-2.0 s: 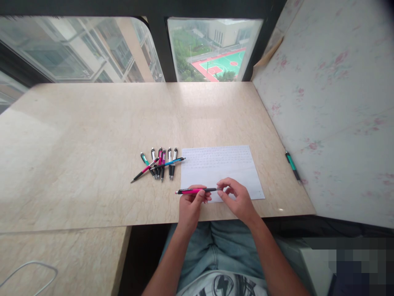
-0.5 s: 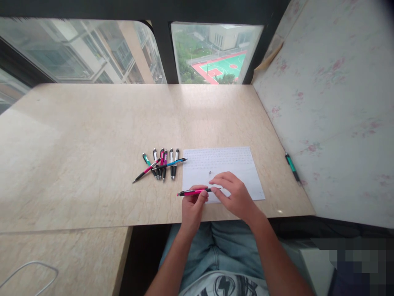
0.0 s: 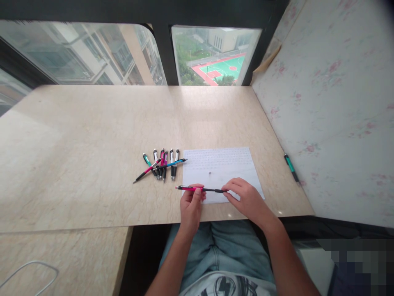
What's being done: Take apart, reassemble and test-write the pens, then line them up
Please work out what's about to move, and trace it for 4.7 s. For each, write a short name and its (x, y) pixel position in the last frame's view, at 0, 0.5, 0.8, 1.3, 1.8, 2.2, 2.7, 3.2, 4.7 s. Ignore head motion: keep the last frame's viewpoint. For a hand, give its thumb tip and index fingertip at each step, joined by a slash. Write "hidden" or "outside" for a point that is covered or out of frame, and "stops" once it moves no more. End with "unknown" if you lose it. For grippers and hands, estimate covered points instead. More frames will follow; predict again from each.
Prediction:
pink pen upper barrel: (190, 188) (190, 189) (191, 189) (196, 193) stops
short black rubber grip sleeve: (219, 191) (213, 169) stops
black pen lower barrel tube: (209, 190) (209, 186) (211, 188) (215, 193) stops
right hand: (226, 192)/(221, 193) (217, 173)/(215, 173) (217, 179)/(213, 187) (219, 190)/(221, 202) (219, 194)/(220, 196) (220, 193)/(220, 196) (221, 193)/(220, 190) (222, 193)/(221, 192) (222, 189)/(220, 197)

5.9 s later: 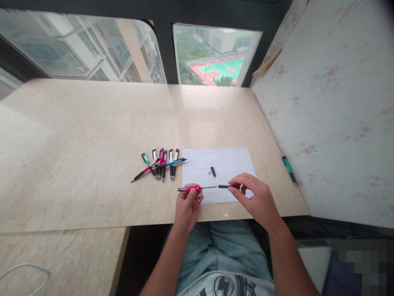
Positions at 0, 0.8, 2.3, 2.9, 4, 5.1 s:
pink pen upper barrel: (190, 189) (190, 189) (190, 189) (192, 188) (192, 188) (201, 189)
black pen lower barrel tube: (225, 187) (218, 172) (216, 175) stops
thin black ink refill: (209, 187) (210, 188) (211, 188) (212, 188) (220, 173) (221, 173)
tiny metal spring: hidden hidden (224, 187) (223, 175) hidden hidden
left hand: (195, 190)/(196, 187) (196, 190)/(197, 187) (198, 189)/(198, 186) (199, 189)/(200, 187) (200, 189)/(200, 186) (207, 190)/(206, 190)
right hand: (232, 188)/(231, 187) (221, 172)/(222, 176) (229, 185)/(228, 191) (226, 174)/(222, 178) (226, 176)/(223, 173) (226, 177)/(224, 177)

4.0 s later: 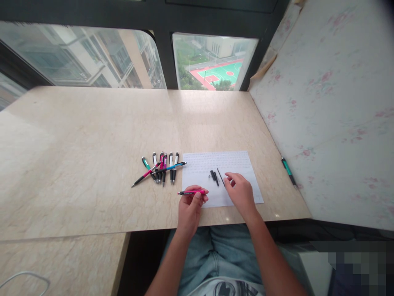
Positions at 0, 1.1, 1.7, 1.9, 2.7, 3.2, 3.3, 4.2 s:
pink pen upper barrel: (193, 192) (201, 193) (200, 194) (209, 195) (210, 190) (232, 177) stops
left hand: (201, 193)/(200, 189) (208, 194)/(206, 194) (209, 194)/(208, 194) (216, 197)/(216, 197) (213, 197)/(211, 194) (209, 199)/(211, 201) (208, 199)/(211, 200) (215, 203)/(218, 206)
right hand: (226, 179)/(224, 176) (226, 181)/(224, 181) (223, 185)/(220, 184) (217, 194)/(211, 196) (218, 196)/(216, 196) (234, 186)/(236, 186) (234, 186)/(236, 187) (228, 197)/(230, 210)

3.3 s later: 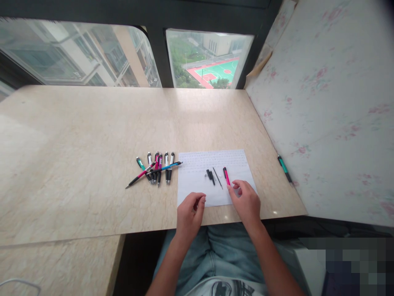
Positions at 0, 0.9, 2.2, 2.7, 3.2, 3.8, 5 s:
pink pen upper barrel: (227, 176) (227, 176) (196, 189) stops
left hand: (204, 199)/(207, 200) (211, 203)/(214, 206) (199, 191)/(203, 193) (197, 191)/(198, 195) (199, 190)/(201, 193) (199, 190)/(200, 191) (198, 190)/(198, 190)
right hand: (231, 186)/(232, 186) (224, 196)/(226, 210) (224, 179)/(220, 177) (224, 177)/(220, 178) (222, 178)/(220, 178) (211, 195)/(209, 197) (215, 191)/(211, 189)

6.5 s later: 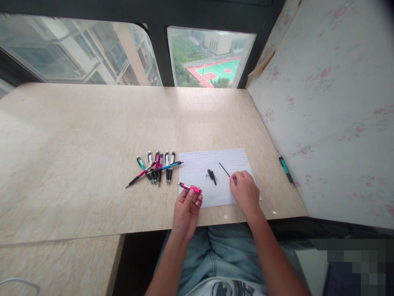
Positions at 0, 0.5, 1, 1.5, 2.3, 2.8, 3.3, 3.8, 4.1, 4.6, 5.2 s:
thin black ink refill: (225, 171) (222, 186) (212, 193) (212, 195) (205, 189) stops
left hand: (195, 190)/(196, 189) (191, 189)/(191, 188) (190, 190)/(188, 185) (200, 194)/(200, 191) (193, 191)/(191, 188) stops
right hand: (233, 179)/(233, 180) (229, 192)/(226, 189) (228, 194)/(223, 196) (222, 195)/(217, 191) (219, 181)/(218, 181) (222, 185)/(220, 186) (224, 190)/(222, 191) stops

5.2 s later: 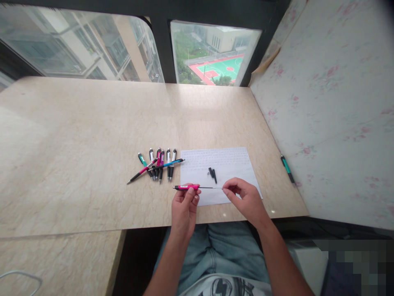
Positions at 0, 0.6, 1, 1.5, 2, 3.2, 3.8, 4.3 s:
pink pen upper barrel: (187, 187) (189, 188) (188, 188) (185, 187) (191, 188) stops
black pen lower barrel tube: (215, 176) (215, 176) (215, 176) (221, 184) (217, 189) (213, 193) stops
left hand: (194, 188)/(192, 186) (196, 189)/(194, 186) (195, 189)/(192, 186) (192, 188)/(190, 185) (199, 189)/(196, 186) (202, 192)/(201, 189) stops
right hand: (225, 190)/(224, 190) (218, 193)/(215, 184) (218, 181)/(219, 182) (230, 186)/(227, 185) (226, 190)/(222, 189) (218, 190)/(219, 202) (215, 191)/(216, 194) (216, 191)/(216, 199)

